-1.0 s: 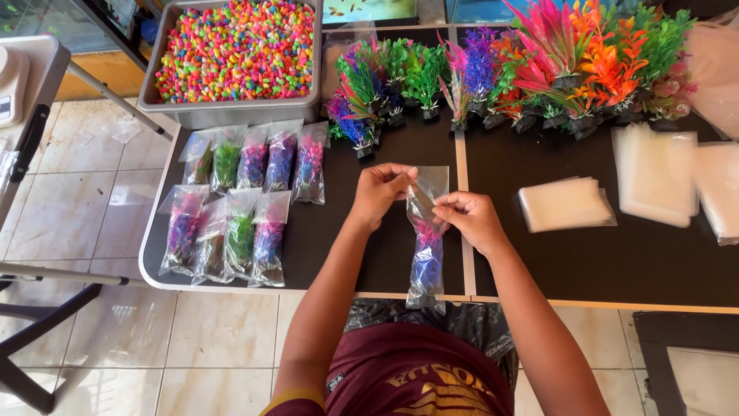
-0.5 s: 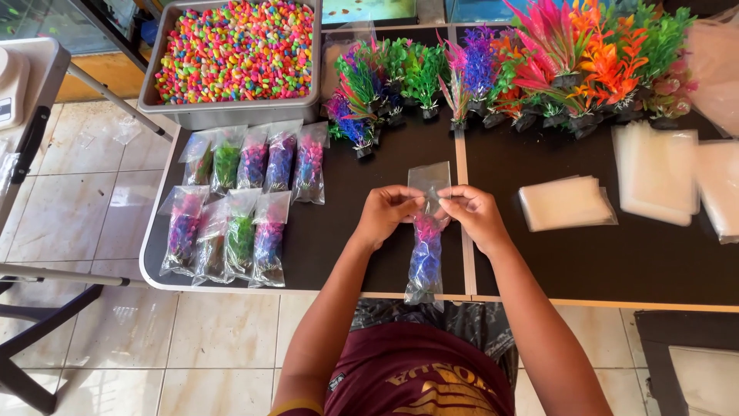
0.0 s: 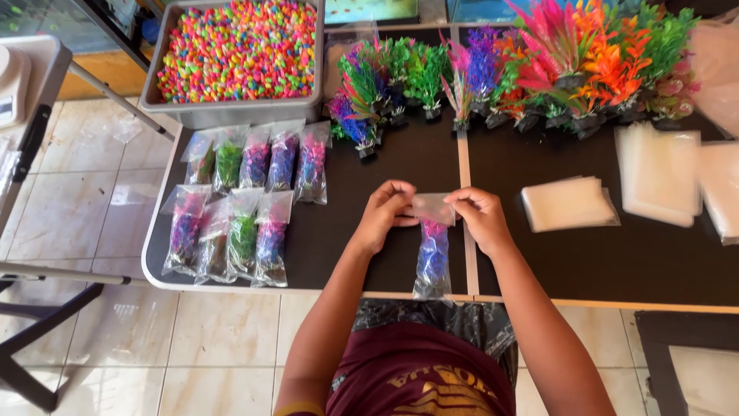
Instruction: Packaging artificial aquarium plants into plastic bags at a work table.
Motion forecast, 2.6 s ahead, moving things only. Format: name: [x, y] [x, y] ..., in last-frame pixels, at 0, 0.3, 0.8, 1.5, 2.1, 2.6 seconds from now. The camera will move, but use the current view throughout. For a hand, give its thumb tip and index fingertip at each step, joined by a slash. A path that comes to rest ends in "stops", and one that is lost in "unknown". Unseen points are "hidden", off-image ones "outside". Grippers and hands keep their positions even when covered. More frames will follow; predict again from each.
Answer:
left hand: [413, 193]/[416, 189] [421, 200]/[421, 193] [422, 201]/[428, 191] [428, 199]/[433, 191] [423, 201]/[428, 192] [401, 186]/[396, 171]
right hand: [453, 201]/[445, 196] [454, 201]/[443, 200] [444, 197]/[442, 195] [447, 187]/[442, 189] [446, 198]/[439, 195] [449, 197]/[443, 194]

